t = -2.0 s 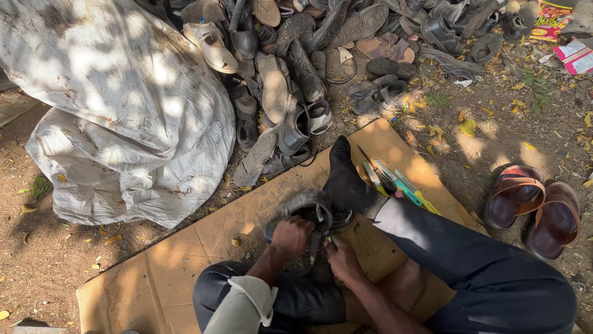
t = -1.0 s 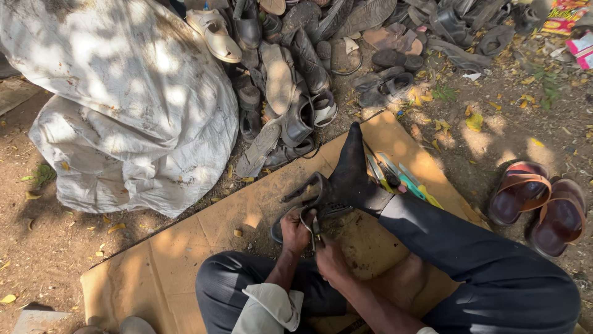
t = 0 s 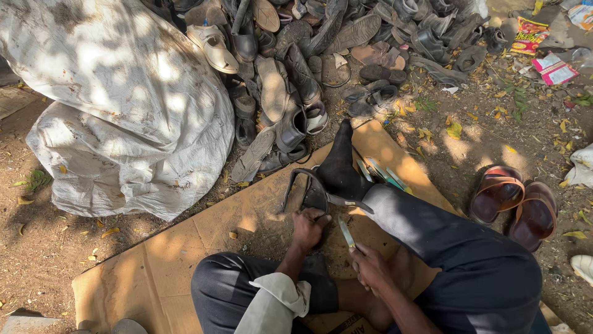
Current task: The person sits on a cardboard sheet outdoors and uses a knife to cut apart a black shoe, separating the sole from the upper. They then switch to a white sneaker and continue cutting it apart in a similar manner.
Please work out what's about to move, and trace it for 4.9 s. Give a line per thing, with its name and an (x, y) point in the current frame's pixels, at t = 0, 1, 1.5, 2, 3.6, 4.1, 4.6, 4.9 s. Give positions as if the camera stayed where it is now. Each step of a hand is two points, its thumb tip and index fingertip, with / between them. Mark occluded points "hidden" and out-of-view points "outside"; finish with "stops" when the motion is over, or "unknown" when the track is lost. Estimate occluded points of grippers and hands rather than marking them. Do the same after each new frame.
knife with yellow-green handle: (349, 239) (325, 249) (314, 257) (301, 206) (336, 220) (352, 217) (348, 210) (333, 228)
worn black shoe upper: (312, 193) (300, 194) (280, 201) (277, 201) hidden hidden hidden hidden
black shoe sole: hidden (319, 218) (312, 205) (312, 205) (312, 205) (327, 210) (58, 156) hidden
left hand: (332, 218)/(329, 222) (318, 212)/(318, 216) (290, 199)/(292, 207) (292, 220)/(282, 214) (214, 274)/(208, 271) (308, 224)/(310, 237) (116, 209)/(107, 202) (310, 142)/(303, 128)
right hand: (351, 250)/(349, 248) (322, 258)/(321, 268) (314, 266)/(309, 270) (311, 216)/(305, 200) (342, 236)/(340, 217) (356, 236)/(357, 217) (352, 231)/(353, 212) (343, 244)/(342, 230)

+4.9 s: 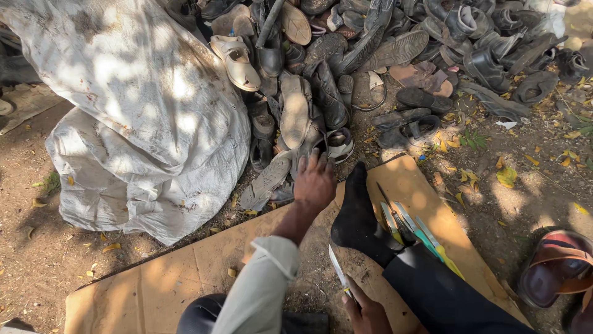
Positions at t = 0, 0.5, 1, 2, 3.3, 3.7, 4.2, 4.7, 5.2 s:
knife with yellow-green handle: (341, 276) (357, 263) (343, 289) (319, 294) (312, 290) (314, 305) (330, 315) (337, 325) (341, 317)
black leather shoe: (310, 148) (310, 214) (304, 239) (313, 234) (311, 238) (312, 238) (325, 249) (337, 252) (341, 254)
left hand: (326, 180)/(320, 161) (290, 256)/(287, 251) (284, 279)/(287, 272) (303, 279)/(298, 275) (301, 281)/(298, 275) (307, 282)/(303, 279) (328, 289)/(325, 296) (334, 284)/(338, 284) (340, 275)/(347, 276)
right hand: (349, 298)/(351, 279) (358, 289)/(363, 267) (344, 327)/(351, 292) (321, 306)/(322, 282) (315, 299)/(313, 285) (314, 313)/(314, 295) outside/(327, 326) outside/(333, 321) (335, 324)/(342, 308)

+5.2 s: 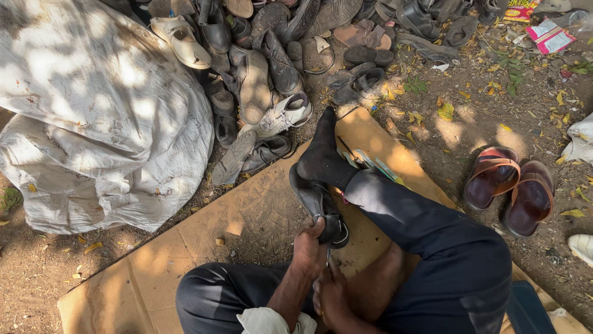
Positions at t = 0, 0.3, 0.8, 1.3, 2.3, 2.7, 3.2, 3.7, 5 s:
knife with yellow-green handle: (328, 259) (326, 269) (339, 266) (316, 224) (313, 232) (306, 237) (294, 236) (292, 256) (314, 249)
black leather shoe: (318, 204) (318, 205) (294, 229) (258, 232) (276, 220) (272, 211) (270, 211) (274, 210) (276, 197)
left hand: (319, 218)/(326, 218) (335, 242)/(336, 226) (328, 255)/(329, 250) (298, 212)/(298, 211) (302, 214)/(297, 214) (294, 220)/(290, 221) (288, 219)/(285, 220) (280, 230)/(265, 218) (292, 207)/(290, 227)
right hand: (324, 265)/(328, 252) (326, 257)/(322, 248) (341, 271)/(340, 268) (320, 233)/(317, 228) (315, 233)/(313, 224) (305, 237)/(303, 233) (295, 244)/(294, 247) (298, 266)/(300, 268) (316, 249)/(314, 243)

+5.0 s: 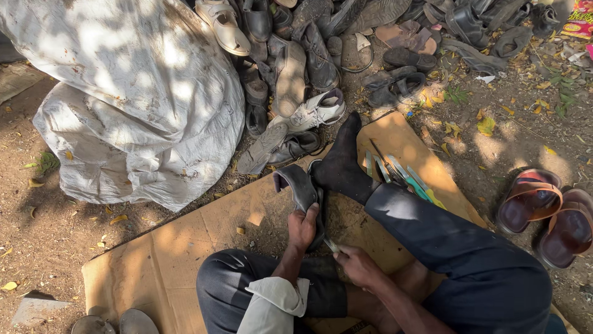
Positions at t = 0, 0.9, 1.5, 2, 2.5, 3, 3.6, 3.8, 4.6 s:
knife with yellow-green handle: (334, 248) (318, 262) (339, 227) (323, 200) (314, 204) (319, 219) (310, 216) (315, 227) (346, 245)
black leather shoe: (301, 192) (298, 209) (297, 210) (279, 198) (277, 190) (280, 185) (272, 202) (270, 204) (245, 285)
left hand: (316, 204)/(312, 224) (291, 205)/(294, 217) (284, 191)/(274, 174) (300, 184)/(289, 183) (301, 185)/(295, 188) (299, 186)/(292, 187) (287, 190)/(279, 197) (282, 193)/(275, 199) (239, 266)/(236, 264)
right hand: (335, 248)/(333, 242) (312, 266)/(312, 268) (338, 254)/(335, 242) (329, 219)/(332, 207) (317, 208)/(320, 208) (315, 222)/(318, 220) (314, 228)/(319, 234) (319, 239)/(323, 242) (353, 259)/(355, 259)

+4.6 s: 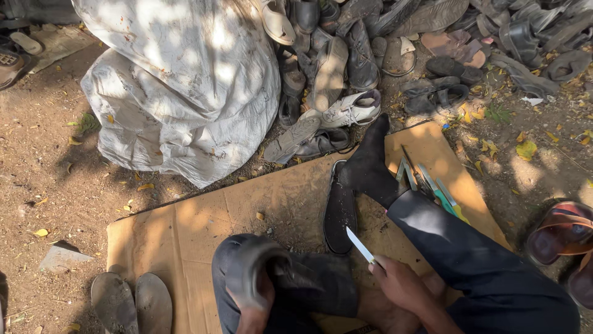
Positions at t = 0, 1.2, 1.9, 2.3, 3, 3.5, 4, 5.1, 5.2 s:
knife with yellow-green handle: (363, 249) (358, 228) (374, 224) (369, 223) (350, 241) (363, 228) (373, 229) (329, 213) (330, 211)
black stitched shoe sole: (339, 211) (339, 211) (340, 219) (76, 66) hidden hidden hidden hidden hidden
small dark lace-up shoe: (322, 142) (322, 142) (322, 142) (322, 142) (332, 141) (316, 195) (311, 202) (327, 193) (328, 191)
left hand: (258, 252)/(255, 249) (138, 271)/(116, 285) (320, 229)/(310, 231) (85, 152)/(95, 146) (340, 150)/(331, 138) (304, 207)/(305, 206) (311, 228)/(299, 218) (319, 220)/(319, 217) (319, 222)/(319, 219)
right hand: (369, 264)/(370, 264) (360, 249)/(363, 244) (376, 248)/(378, 241) (370, 249)/(371, 240) (351, 249)/(352, 242) (360, 243)/(358, 239) (370, 249)/(372, 238) (338, 223)/(343, 226) (337, 224)/(343, 228)

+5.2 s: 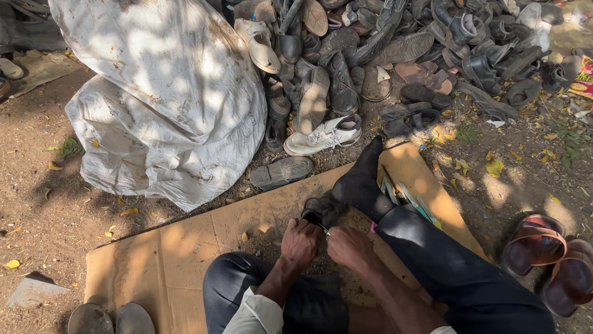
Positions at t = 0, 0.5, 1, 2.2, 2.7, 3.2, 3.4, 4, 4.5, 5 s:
knife with yellow-green handle: (326, 230) (343, 259) (331, 244) (344, 277) (338, 282) (343, 269) (356, 282) (352, 241) (347, 259) (348, 244)
small dark lace-up shoe: (323, 211) (320, 209) (323, 215) (340, 227) (342, 228) (348, 231) (345, 235) (313, 243) (321, 236) (339, 231)
left hand: (316, 241)/(315, 238) (316, 232)/(314, 227) (317, 234)/(316, 229) (346, 245)/(348, 245) (344, 239)/(346, 238) (335, 253)/(343, 247) (351, 257)/(350, 251) (346, 227)/(341, 224) (345, 221)/(340, 222) (345, 232)/(338, 228)
right hand: (334, 243)/(340, 246) (346, 270)/(350, 263) (332, 256)/(335, 252) (341, 281)/(340, 280) (337, 272)/(332, 279) (343, 278)/(334, 274) (356, 286)/(348, 285) (354, 247)/(353, 257) (345, 258)/(346, 264) (349, 246)/(347, 249)

